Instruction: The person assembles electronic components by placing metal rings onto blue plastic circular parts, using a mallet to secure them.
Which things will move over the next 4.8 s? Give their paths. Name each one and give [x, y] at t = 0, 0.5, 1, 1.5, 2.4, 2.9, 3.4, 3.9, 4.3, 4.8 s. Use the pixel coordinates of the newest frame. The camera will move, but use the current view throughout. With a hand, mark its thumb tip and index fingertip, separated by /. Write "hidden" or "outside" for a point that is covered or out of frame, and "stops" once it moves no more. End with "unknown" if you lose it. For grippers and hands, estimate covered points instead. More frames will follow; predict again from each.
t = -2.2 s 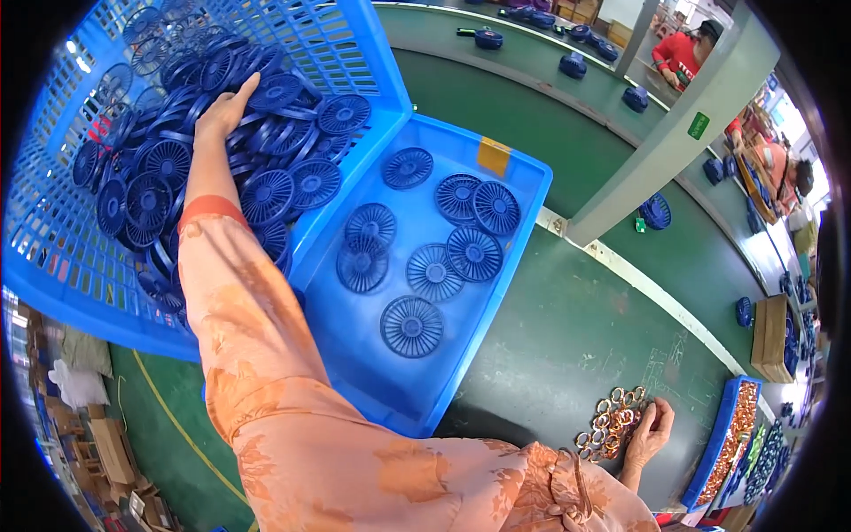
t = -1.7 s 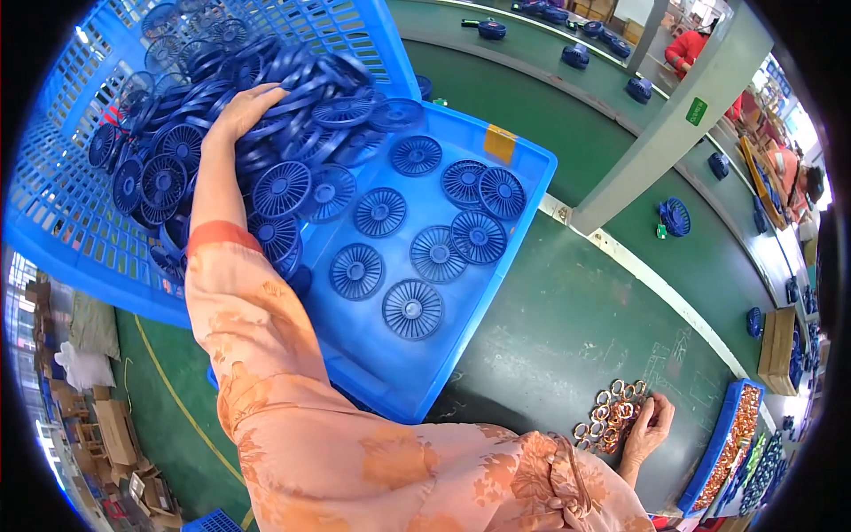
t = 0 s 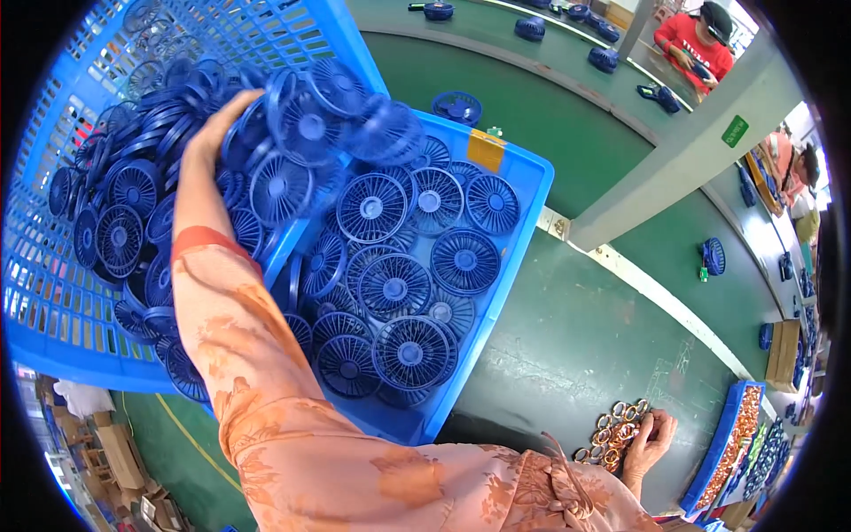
heap of blue fan grilles: [326, 153] [362, 194] [367, 273] [318, 257] [360, 261] [359, 235] [365, 253] [384, 267] [386, 277] [380, 269]
left hand: [255, 91]/[267, 97] [332, 140]/[333, 130] [242, 200]/[194, 146] [183, 217]/[180, 197] [224, 117]/[203, 106] [240, 138]/[224, 150] [331, 177]/[326, 135] [408, 268]/[384, 173] [370, 224]/[324, 127] [346, 233]/[333, 137]
right hand: [652, 417]/[651, 416] [646, 406]/[645, 407] [647, 402]/[646, 401] [648, 399]/[647, 399] [650, 402]/[649, 402] [649, 407]/[646, 409] stops

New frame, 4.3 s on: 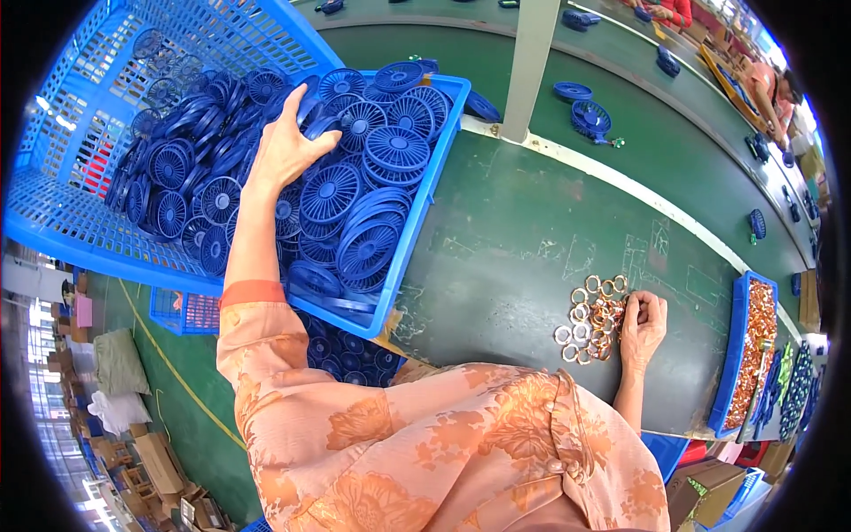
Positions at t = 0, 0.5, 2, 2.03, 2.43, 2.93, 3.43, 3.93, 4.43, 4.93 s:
round blue fan grille: [572, 92] [572, 92] [648, 125] [645, 117] [568, 98] [586, 108] [498, 180] [560, 373] [531, 292] [545, 301]
round blue fan grille: [481, 106] [481, 106] [481, 106] [481, 106] [481, 106] [515, 96] [499, 178] [528, 216] stops
shiny copper ring: hidden hidden hidden hidden hidden hidden hidden hidden [562, 347] [609, 346]
left hand: [337, 135]/[305, 88] [328, 150]/[312, 92] [641, 132]/[639, 120] [637, 126]/[632, 115] [568, 114]/[559, 92] [585, 125]/[575, 111] [507, 181]/[492, 172] [526, 353]/[543, 354] [516, 289]/[517, 276] [535, 297]/[535, 284]
right hand: [635, 296]/[635, 297] [634, 298]/[635, 298] [624, 311]/[627, 309] [624, 310]/[627, 308] [624, 306]/[626, 304] [624, 303]/[625, 303] [636, 292]/[636, 290] [626, 339]/[629, 334] [556, 355]/[562, 354] [617, 347]/[617, 340]

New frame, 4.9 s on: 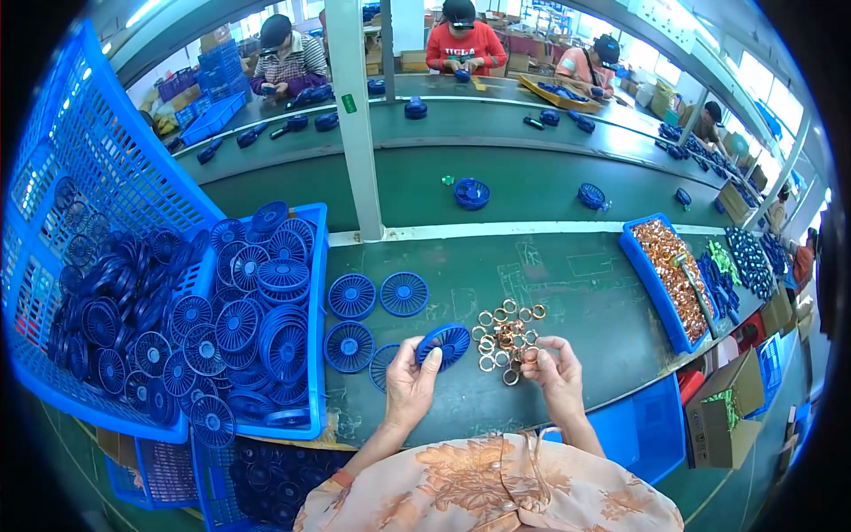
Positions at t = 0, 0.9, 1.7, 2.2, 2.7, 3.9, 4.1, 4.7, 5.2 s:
round blue fan grille: [443, 346] [468, 363] [476, 370] [486, 387] [514, 364] [603, 250] stops
round blue fan grille: [404, 294] [404, 294] [404, 294] [404, 294] [404, 294] [404, 294] [411, 299] [458, 325] [459, 340]
shiny copper ring: [529, 356] [486, 363] [474, 371] [474, 389] [496, 367] hidden hidden hidden hidden
shiny copper ring: hidden hidden hidden hidden hidden [543, 319] [546, 319] [496, 335] [463, 340]
left hand: [439, 352]/[435, 343] [441, 355]/[455, 353] [460, 367]/[466, 363] [466, 376]/[471, 376] [494, 371]/[491, 357] [417, 304]/[394, 271] [419, 314]/[396, 271] [437, 318]/[444, 315] [436, 331]/[448, 332]
right hand: [536, 353]/[533, 348] [484, 377]/[483, 354] [480, 381]/[481, 364] [477, 402]/[475, 385] [499, 365]/[485, 353] [544, 324]/[548, 322] [544, 328]/[545, 325] [499, 339]/[491, 320] [466, 351]/[466, 327]

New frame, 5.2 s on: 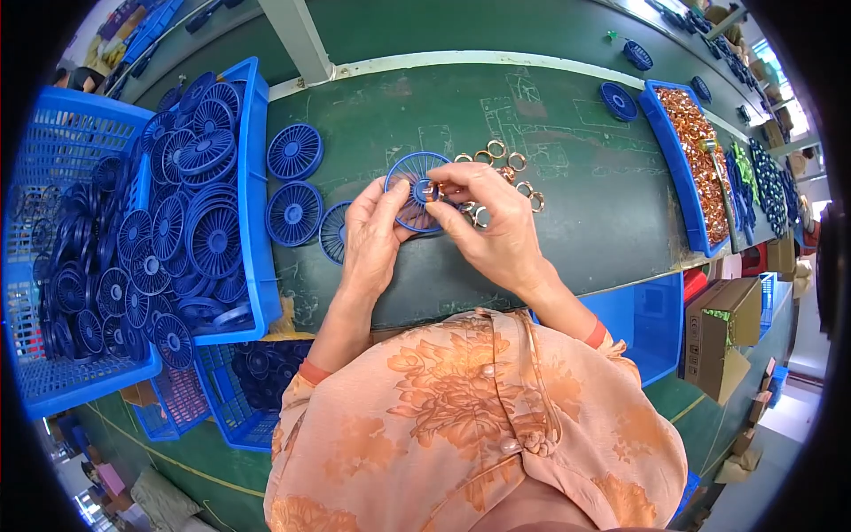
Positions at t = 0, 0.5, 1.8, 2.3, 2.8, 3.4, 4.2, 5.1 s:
round blue fan grille: [423, 192] [433, 200] [588, 89] stops
round blue fan grille: [294, 150] [294, 150] [294, 150] [330, 142] [416, 172] [433, 185] [447, 210] [555, 174]
shiny copper ring: hidden hidden hidden [538, 158] [500, 180] [456, 182] [434, 206] hidden
left hand: [397, 180]/[415, 180] [417, 187]/[429, 188] [333, 162]/[302, 134] [340, 161]/[300, 128] [408, 171]/[403, 158] [404, 171]/[422, 172] [415, 182]/[430, 194] [477, 227]/[463, 178]
right hand: [435, 206]/[434, 174] [440, 211]/[437, 190] [560, 134]/[557, 114] [541, 167]/[541, 166] [501, 178]/[494, 169] [457, 197]/[455, 171] [442, 222]/[438, 200] [543, 191]/[544, 169]

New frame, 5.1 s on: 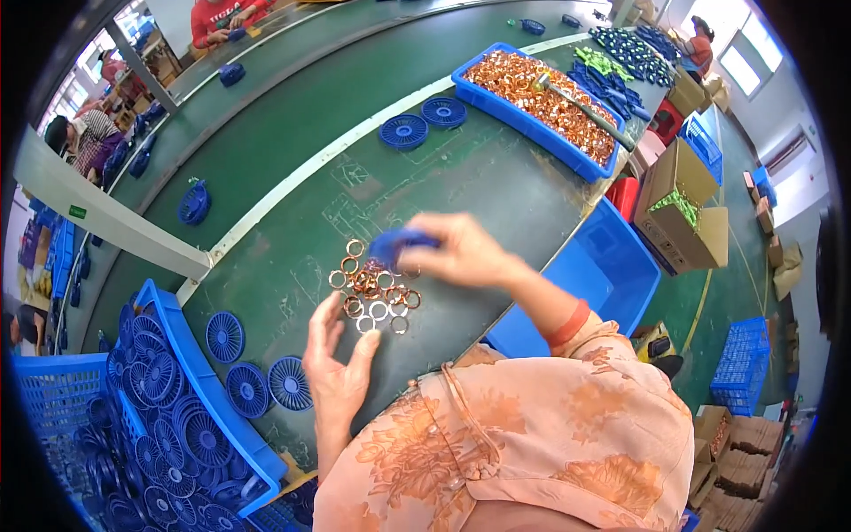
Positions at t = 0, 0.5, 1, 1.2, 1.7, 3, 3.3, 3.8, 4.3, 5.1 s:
round blue fan grille: [403, 246] [492, 135] stops
round blue fan grille: [293, 383] [293, 383] [297, 383] [298, 383] [293, 377] [355, 366] [372, 352] [436, 180] [458, 159] [458, 159]
round blue fan grille: [247, 390] [247, 390] [247, 390] [247, 390] [247, 390] [247, 390] [247, 390] [247, 390] [272, 383] [304, 366]
shiny copper ring: hidden [418, 265] [427, 255] [430, 251] [392, 303] [350, 361] hidden hidden hidden hidden
shiny copper ring: hidden hidden hidden hidden hidden hidden hidden [402, 265] [399, 268] [373, 315]
left hand: [372, 331]/[339, 299] [311, 382]/[283, 363] [323, 394]/[275, 362] [322, 397]/[275, 356] [301, 367]/[287, 367] [330, 344]/[350, 342] [372, 354]/[360, 319] [334, 348]/[291, 321] [304, 379]/[258, 361] [255, 365]/[289, 352]
right hand: [408, 263]/[400, 242] [461, 181]/[460, 162] [426, 272]/[426, 268] [424, 260]/[420, 257] [380, 306]/[369, 300] [370, 374]/[351, 369] [380, 366]/[346, 328] [435, 198]/[436, 181] [413, 274]/[407, 266] [367, 318]/[360, 316]

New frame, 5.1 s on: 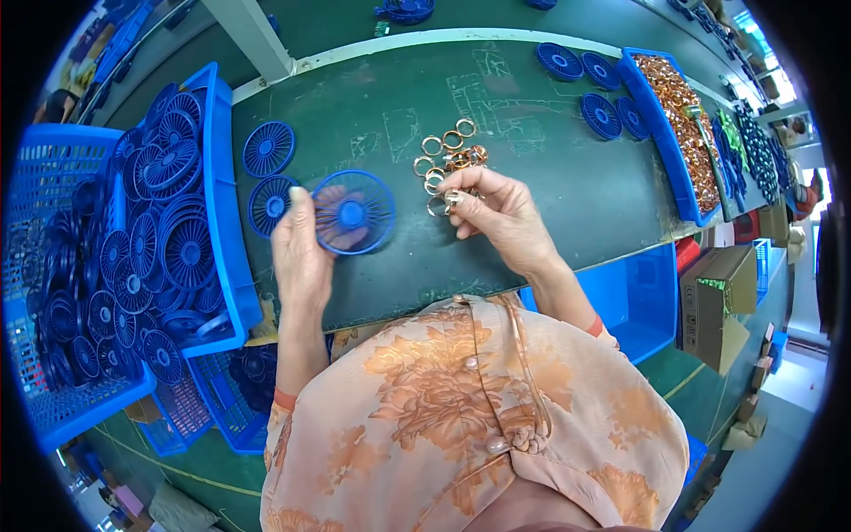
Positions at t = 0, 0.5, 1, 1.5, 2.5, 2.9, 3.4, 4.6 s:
round blue fan grille: [351, 213] [389, 194] [388, 193] [402, 208] [516, 62] stops
round blue fan grille: [269, 149] [269, 149] [269, 149] [269, 149] [269, 149] [293, 151] [323, 162] [394, 193]
shiny copper ring: [452, 199] [424, 188] [396, 192] [399, 207] hidden hidden hidden hidden
shiny copper ring: [465, 128] [465, 128] [465, 128] [465, 128] [465, 128] [462, 126] [502, 143] [395, 189]
left hand: [295, 187]/[337, 192] [352, 182]/[375, 172] [364, 192]/[383, 183] [385, 199]/[396, 198] [314, 170]/[275, 139] [319, 181]/[303, 151] [339, 178]/[289, 140] [372, 190]/[387, 181]
right hand: [450, 197]/[442, 191] [423, 206]/[419, 172] [394, 205]/[393, 179] [407, 223]/[405, 200] [506, 80]/[513, 60] [485, 143]/[476, 130] [510, 135]/[504, 137] [404, 202]/[403, 179]

